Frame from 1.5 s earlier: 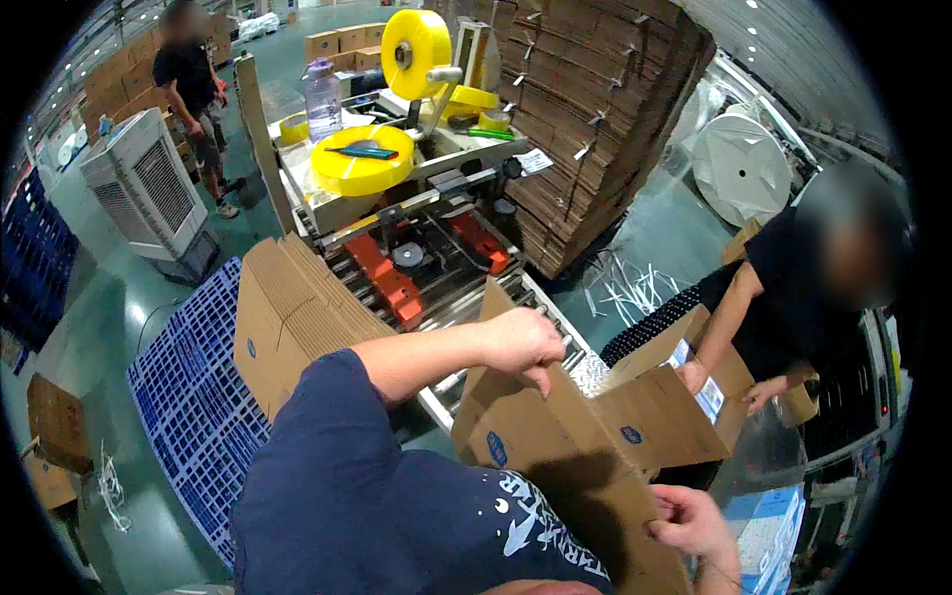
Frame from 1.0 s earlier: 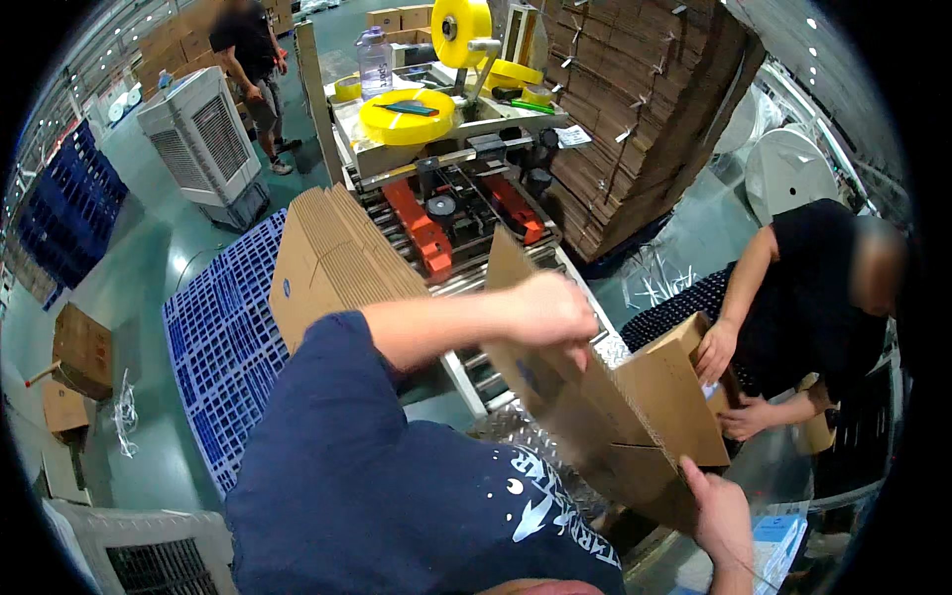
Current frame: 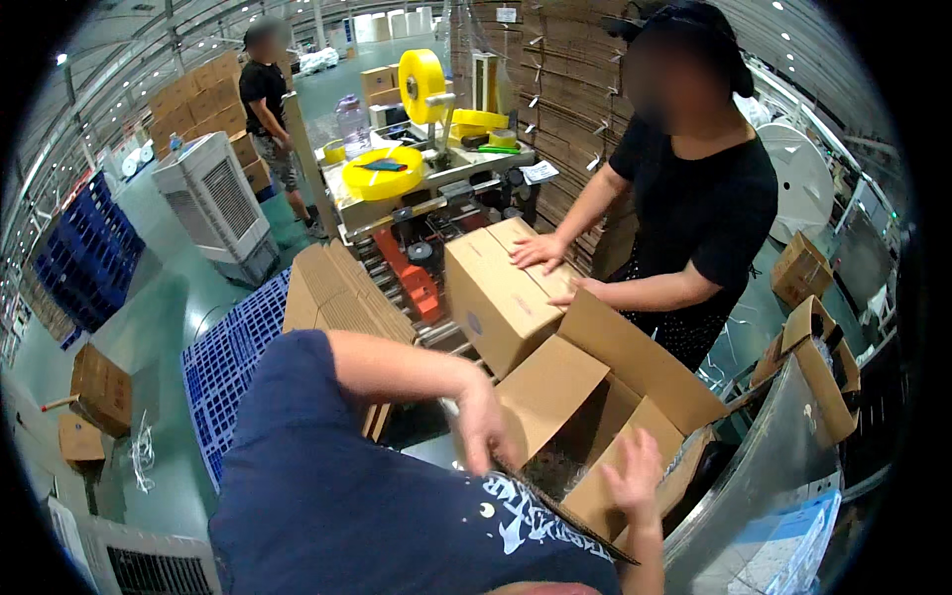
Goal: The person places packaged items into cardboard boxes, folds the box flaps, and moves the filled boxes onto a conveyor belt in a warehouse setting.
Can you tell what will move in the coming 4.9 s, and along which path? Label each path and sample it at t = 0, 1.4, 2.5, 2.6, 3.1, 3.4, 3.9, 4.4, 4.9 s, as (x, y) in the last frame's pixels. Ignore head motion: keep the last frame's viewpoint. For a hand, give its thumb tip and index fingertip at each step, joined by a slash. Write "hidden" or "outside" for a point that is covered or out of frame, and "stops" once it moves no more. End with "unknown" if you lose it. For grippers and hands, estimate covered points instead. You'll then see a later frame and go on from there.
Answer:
brown cardboard box: (602, 424) (607, 478) (592, 485) (604, 477) stops
bunch of blue and white packages: hidden (777, 549) (771, 560) (760, 569) (759, 569) (746, 571) (723, 594) outside (753, 573)
left hand: (486, 475)/(506, 468) (525, 454)/(546, 452) (499, 456)/(511, 437) (525, 454)/(540, 448) (741, 585)/(766, 565) (740, 587)/(767, 564) (703, 575)/(731, 559) (668, 572)/(696, 562) (728, 493)/(773, 475)
right hand: (591, 478)/(603, 455) (657, 531)/(690, 505) (751, 585)/(768, 574) outside outside unknown

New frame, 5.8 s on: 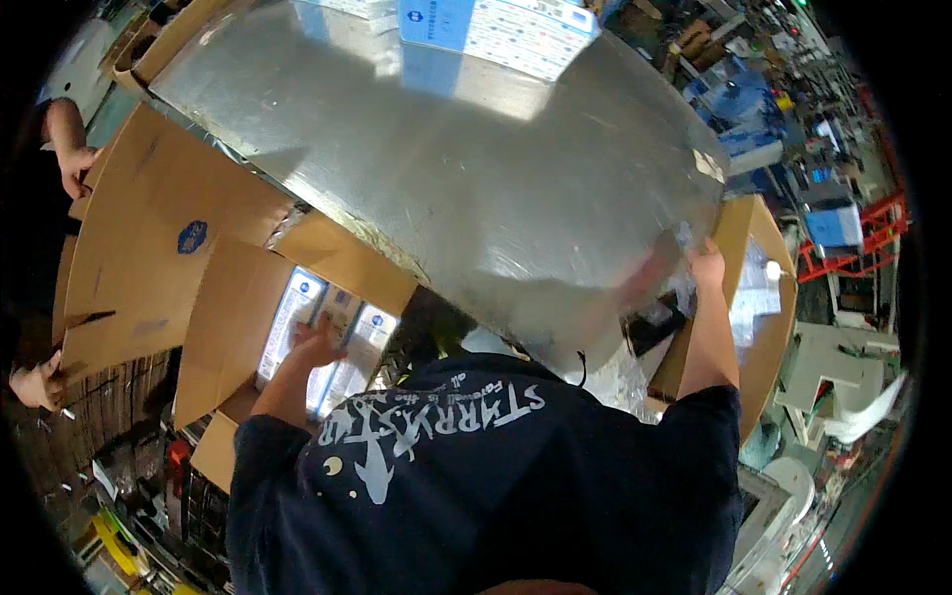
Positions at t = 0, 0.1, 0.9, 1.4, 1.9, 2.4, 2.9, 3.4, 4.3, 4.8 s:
brown cardboard box: (283, 327) (283, 327) (283, 327) (283, 327) (283, 327) (283, 327) (283, 327) (283, 327) (283, 327) (312, 371)
bunch of blue and white packages: (498, 30) (498, 30) (498, 30) (468, 16) (441, 32) (402, 112) (402, 59) (424, 126) (297, 385) (324, 391)
left hand: (344, 358)/(328, 314) (345, 337)/(340, 307) (313, 343)/(313, 344) (321, 335)/(328, 342) (285, 301)/(289, 303) (366, 166)/(348, 143) (350, 149)/(340, 127) (343, 194)/(336, 169) (287, 412)/(264, 393) (325, 470)/(309, 437)
right hand: (691, 250)/(701, 242) (679, 233)/(687, 232) (567, 138)/(560, 120) (443, 21)/outside (496, 18)/outside outside (443, 26)/outside (520, 101)/(488, 119) (359, 336)/(361, 311) (360, 278)/(364, 245)

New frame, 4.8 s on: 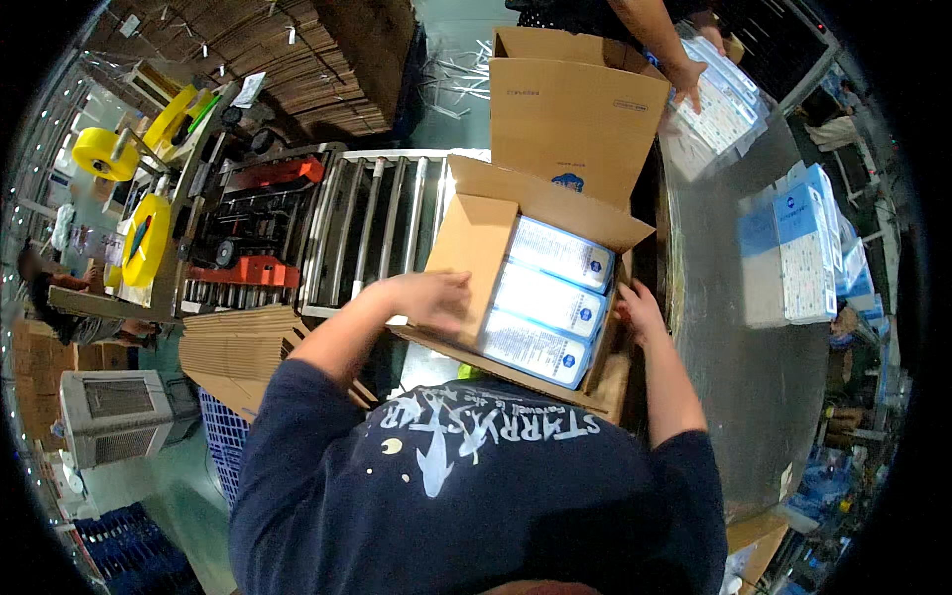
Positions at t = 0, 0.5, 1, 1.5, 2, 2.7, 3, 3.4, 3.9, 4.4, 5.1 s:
brown cardboard box: (521, 283) (540, 290) (556, 277) (415, 239) (205, 187) (107, 272) (83, 429) (83, 429) (83, 429) (83, 429) hidden
brown cardboard box: hidden hidden hidden hidden hidden (209, 381) (226, 400) (238, 411) (282, 461) (294, 566) (396, 242)
left hand: (456, 334)/(468, 305) (431, 391)/(451, 348) (471, 315)/(459, 249) (428, 226)/(429, 210) (319, 191)/(304, 171) (294, 313)/(277, 292) (303, 408)/(286, 379) (300, 405)/(300, 398) (393, 382)/(391, 376) (647, 507)/(648, 491) (343, 188)/(334, 194)
right hand: (619, 289)/(632, 279) (622, 310)/(633, 309) (553, 205)/(554, 192) (579, 272)/(589, 263) (380, 177)/(401, 168) (292, 161)/(304, 152) (449, 303)/(457, 303) (473, 298)/(469, 293) (548, 341)/(542, 332) (516, 480)/(439, 445) (563, 245)/(539, 195)

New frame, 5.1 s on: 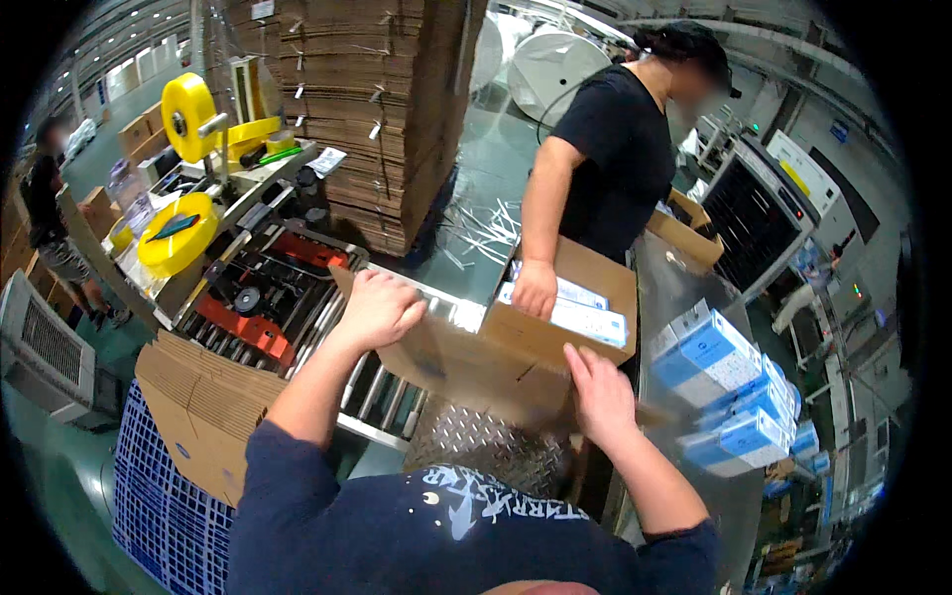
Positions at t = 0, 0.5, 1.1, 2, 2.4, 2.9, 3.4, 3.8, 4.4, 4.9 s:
brown cardboard box: (483, 369) (507, 362) (545, 405) (561, 421) (499, 391) (537, 428) (519, 408) stops
bunch of blue and white packages: hidden hidden (759, 429) (759, 429) (759, 429) (759, 429) (759, 429) (763, 437) (753, 424) (683, 439)
left hand: (425, 307)/(408, 308) (402, 305)/(384, 300) (475, 500)/(482, 455) (432, 425)/(430, 439) (409, 371)/(428, 348) (446, 451)/(447, 409) (417, 437)/(416, 430) (668, 343)/(681, 328) (682, 371)/(690, 332) (664, 409)/(649, 407)
right hand: (579, 399)/(573, 360) (555, 418)/(575, 406) (551, 410)/(552, 391) (651, 424)/(656, 419) (596, 401)/(586, 382) (635, 453)/(643, 435) (678, 410)/(681, 405) (754, 399)/(761, 392) (723, 435)/(722, 433) (711, 469)/(708, 457)

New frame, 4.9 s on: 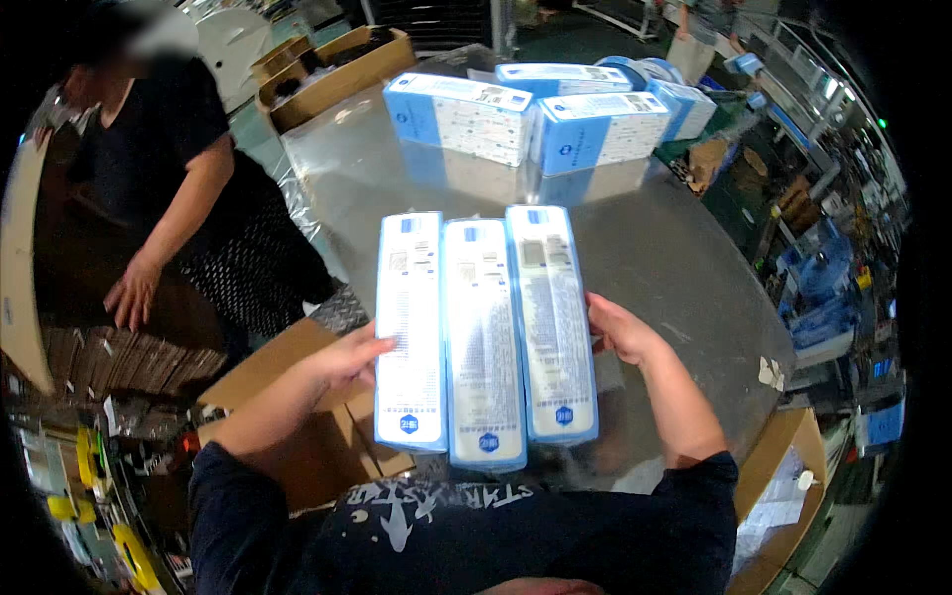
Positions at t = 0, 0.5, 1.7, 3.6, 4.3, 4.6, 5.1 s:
bunch of blue and white packages: (482, 330) (466, 328) (358, 446) hidden hidden hidden (353, 457)
bunch of blue and white packages: hidden hidden (466, 206) (449, 299) (449, 285) (469, 312) (435, 301)
left hand: (408, 333)/(416, 322) (382, 412)/(398, 359) (371, 465)/(368, 450) (418, 278)/(405, 254) (424, 278)/(409, 253) (419, 275)/(408, 252) (415, 264)/(418, 260)
right hand: (571, 320)/(565, 287) (559, 415)/(558, 346) (483, 419)/(483, 379) (650, 260)/(680, 217) (549, 272)/(546, 248) (542, 141)/(563, 122) (576, 171)/(590, 179)

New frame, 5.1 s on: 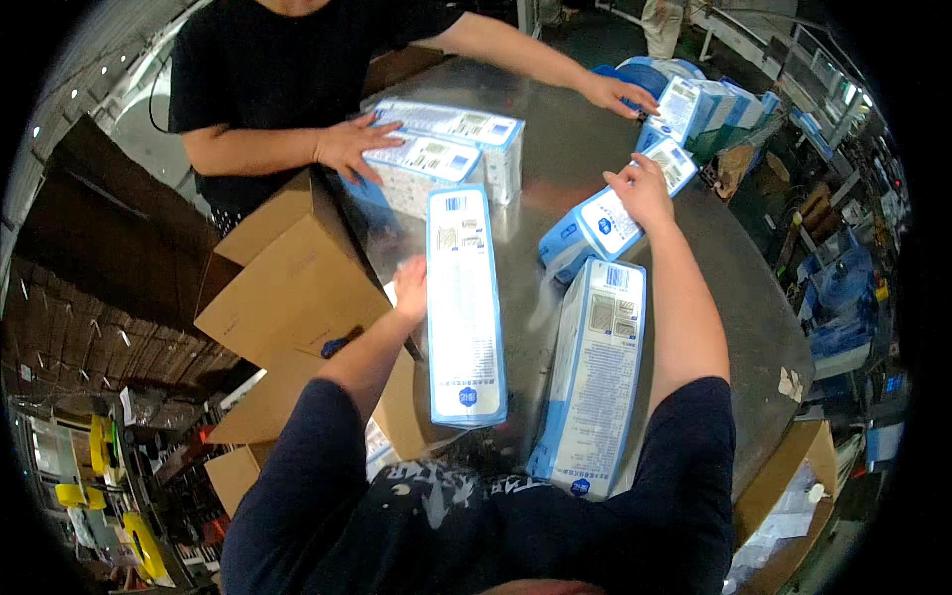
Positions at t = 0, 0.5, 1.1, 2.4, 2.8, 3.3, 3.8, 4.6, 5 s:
brown cardboard box: (290, 416) (290, 416) (290, 416) (290, 416) (311, 473) (305, 456) (305, 456) (345, 435) (292, 498)
bunch of blue and white packages: (469, 305) (515, 293) (528, 360) (344, 454) (315, 452) stops
small clear plastic packet: hidden hidden hidden (689, 472) (558, 504) (305, 490) (303, 485) hidden hidden
left hand: (449, 266)/(453, 261) (463, 269)/(453, 242) (445, 397)/(447, 329) (379, 480)/(382, 447) (437, 527)/(441, 502) (315, 506)/(308, 496) (288, 494)/(273, 471) (303, 488)/(306, 492) (292, 529)/(286, 508)
right hand: (615, 181)/(628, 190) (503, 271)/(506, 250) (635, 378)/(630, 352) (686, 480)/(694, 468) (655, 501)/(662, 484) (301, 485)/(297, 466) (321, 490)/(310, 479) (430, 369)/(427, 346) (383, 452)/(383, 426)

